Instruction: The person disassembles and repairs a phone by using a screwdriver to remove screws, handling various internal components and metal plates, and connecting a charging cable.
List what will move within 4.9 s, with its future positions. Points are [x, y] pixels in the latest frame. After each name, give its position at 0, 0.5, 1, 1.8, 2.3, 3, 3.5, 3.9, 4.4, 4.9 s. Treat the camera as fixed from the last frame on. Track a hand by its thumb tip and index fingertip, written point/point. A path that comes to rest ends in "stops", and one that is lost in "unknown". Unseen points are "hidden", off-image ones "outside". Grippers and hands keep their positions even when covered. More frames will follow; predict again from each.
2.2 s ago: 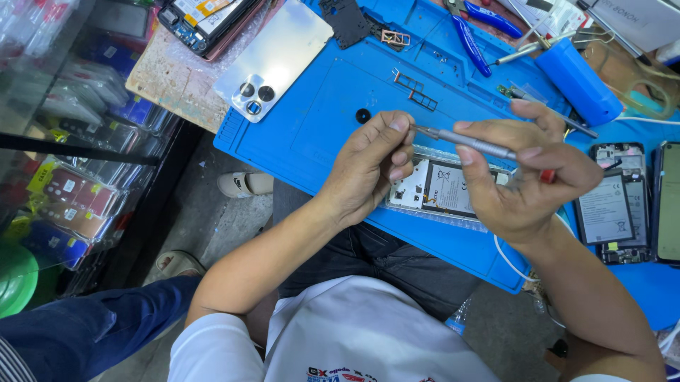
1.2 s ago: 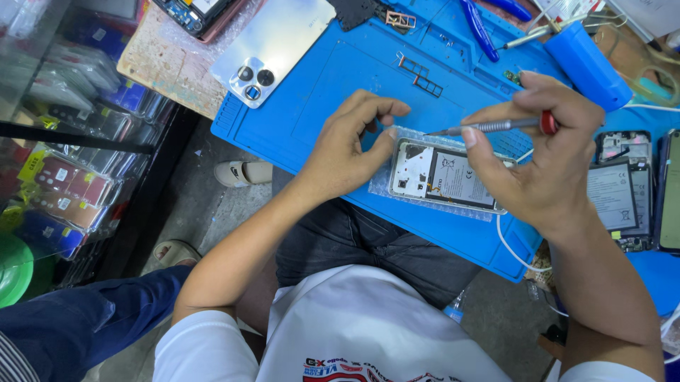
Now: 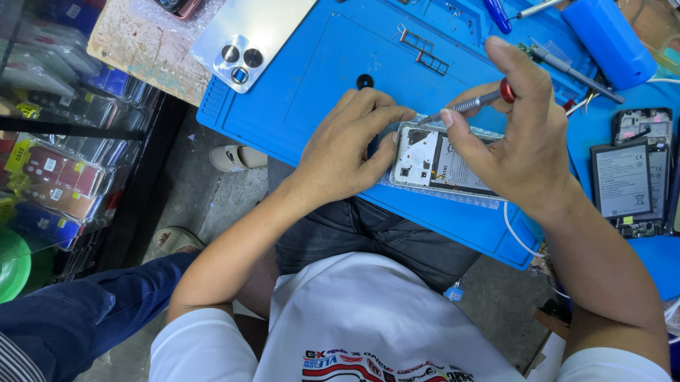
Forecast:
silver precision screwdriver with red cap: [469, 105] [463, 113] [462, 113] [459, 115] [460, 115] [464, 110] [472, 110] [469, 112] [464, 116] [463, 116]
right hand: [449, 111]/[500, 48] [443, 121]/[480, 66] [444, 120]/[473, 75] [443, 119]/[471, 76] [445, 120]/[474, 77] [450, 117]/[491, 62] [451, 116]/[499, 65] [450, 121]/[486, 72] [446, 127]/[479, 85] [450, 127]/[483, 88]

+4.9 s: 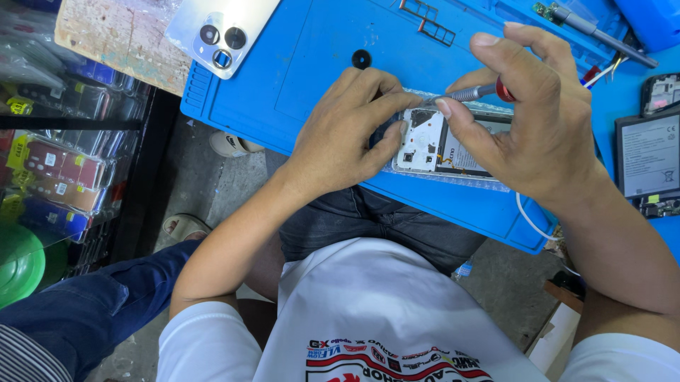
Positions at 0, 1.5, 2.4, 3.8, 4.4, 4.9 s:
silver precision screwdriver with red cap: [467, 94] [466, 97] hidden [507, 124] [530, 108] [530, 111]
left hand: [399, 131]/[418, 98] [401, 133]/[416, 79] outside [381, 84]/[397, 92] [380, 90]/[398, 92] [410, 137]/[416, 138]
right hand: [454, 107]/[490, 62] [436, 113]/[473, 56] [478, 121]/[508, 81] [473, 107]/[565, 109] [486, 101]/[603, 97] [485, 113]/[575, 81]

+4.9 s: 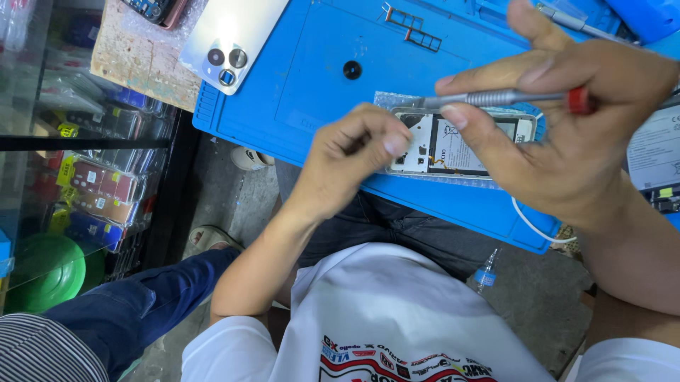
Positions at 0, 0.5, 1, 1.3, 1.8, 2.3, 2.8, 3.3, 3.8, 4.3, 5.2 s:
silver precision screwdriver with red cap: [494, 99] [486, 60] [478, 61] [478, 62] [472, 57] [473, 60] [477, 59] [478, 80] [479, 104] [472, 146] [462, 157]
opened white phone with exposed battery: [461, 144] [461, 144] [461, 144] [461, 144] [460, 143] [460, 146] [469, 138] [469, 136] [473, 137] stops
left hand: [394, 134]/[403, 135] [344, 110]/[349, 88] [351, 111]/[346, 102] [350, 109]/[343, 100] [418, 176]/[411, 165] [395, 186]/[416, 167] [408, 178]/[406, 170] [404, 176]/[412, 163] [398, 179]/[418, 156] [401, 187]/[416, 161] [403, 188]/[413, 161]
right hand: [459, 105]/[524, 65] [471, 73]/[512, 38] [466, 77]/[507, 34] [470, 82]/[499, 55] [473, 79]/[493, 68] [475, 78]/[489, 67] [478, 81]/[494, 69] [472, 86]/[485, 76] [456, 132]/[482, 110] [450, 157]/[489, 123] [440, 167]/[461, 143]

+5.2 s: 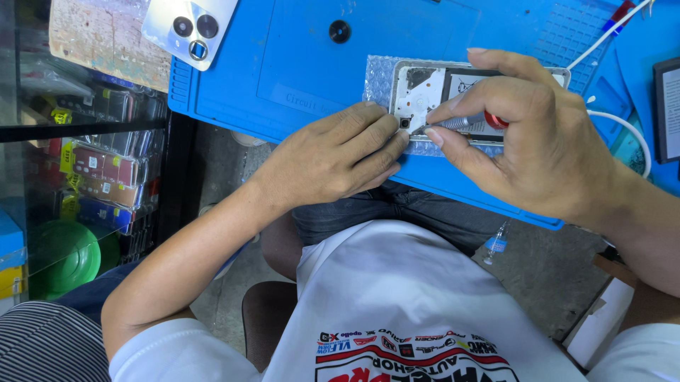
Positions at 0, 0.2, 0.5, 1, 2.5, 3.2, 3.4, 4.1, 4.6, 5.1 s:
silver precision screwdriver with red cap: [459, 124] [435, 133] [416, 144] hidden hidden hidden hidden hidden [391, 145] [488, 141]
left hand: [395, 163]/[404, 131] [396, 163]/[404, 134] [387, 159]/[403, 135] [385, 156]/[399, 134] outside outside outside [369, 57]/[364, 54] [359, 100]/[355, 92] [348, 92]/[354, 90]
right hand: [435, 137]/[457, 107] [425, 149]/[446, 124] [427, 161]/[440, 141] [416, 161]/[423, 140] [437, 174]/[423, 144] [416, 141]/[421, 114] [424, 141]/[420, 104] [411, 160]/[398, 134] [371, 153]/[389, 135] [446, 130]/[549, 109]

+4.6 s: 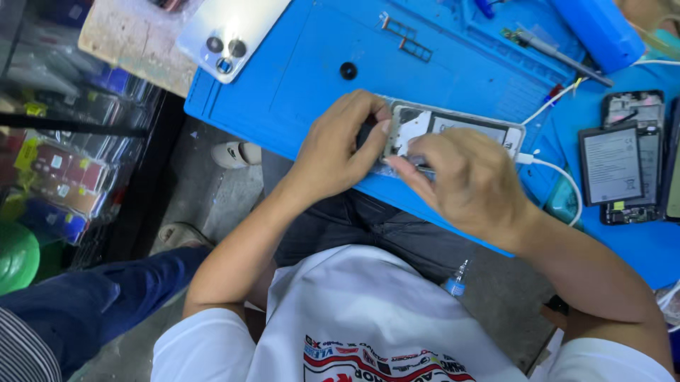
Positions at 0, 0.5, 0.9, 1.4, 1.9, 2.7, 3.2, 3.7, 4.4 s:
silver precision screwdriver with red cap: [415, 160] [496, 156] [508, 160] [513, 152] [439, 149] hidden hidden hidden hidden
opened white phone with exposed battery: [455, 137] [455, 137] [455, 137] [455, 137] [455, 137] [455, 137] [465, 138] [461, 145] [457, 155]
left hand: [384, 128]/[382, 121] [380, 120]/[383, 119] [391, 130]/[393, 129] [397, 139]/[402, 133] [376, 173]/[397, 149] [366, 157]/[381, 110] [392, 179]/[405, 141] unknown
right hand: [394, 169]/[420, 149] [460, 150]/[541, 131] [473, 160]/[541, 137] [467, 148]/[528, 120] [420, 157]/[447, 136] [403, 179]/[424, 148] [407, 189]/[408, 166] [344, 244]/[369, 232] [447, 216]/[459, 196]

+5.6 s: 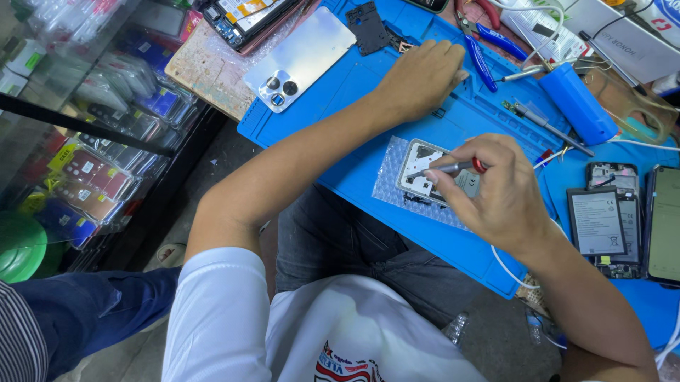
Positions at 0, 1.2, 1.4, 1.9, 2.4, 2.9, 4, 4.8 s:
silver precision screwdriver with red cap: [452, 168] [565, 112] [546, 117] [516, 131] [500, 130] [451, 123] [446, 124] [445, 125]
left hand: [465, 76]/[454, 64] [449, 64]/[460, 76] [429, 71]/[436, 89] [403, 102]/[405, 121] [414, 137]/[419, 139] [398, 163]/[422, 137] [414, 193]/[410, 105] [410, 196]/[403, 104]
right hand: [432, 173]/[466, 148] [534, 109]/[599, 96] [516, 116]/[545, 102] [483, 133]/[507, 118] [473, 137]/[492, 119] [432, 134]/[459, 105] stops

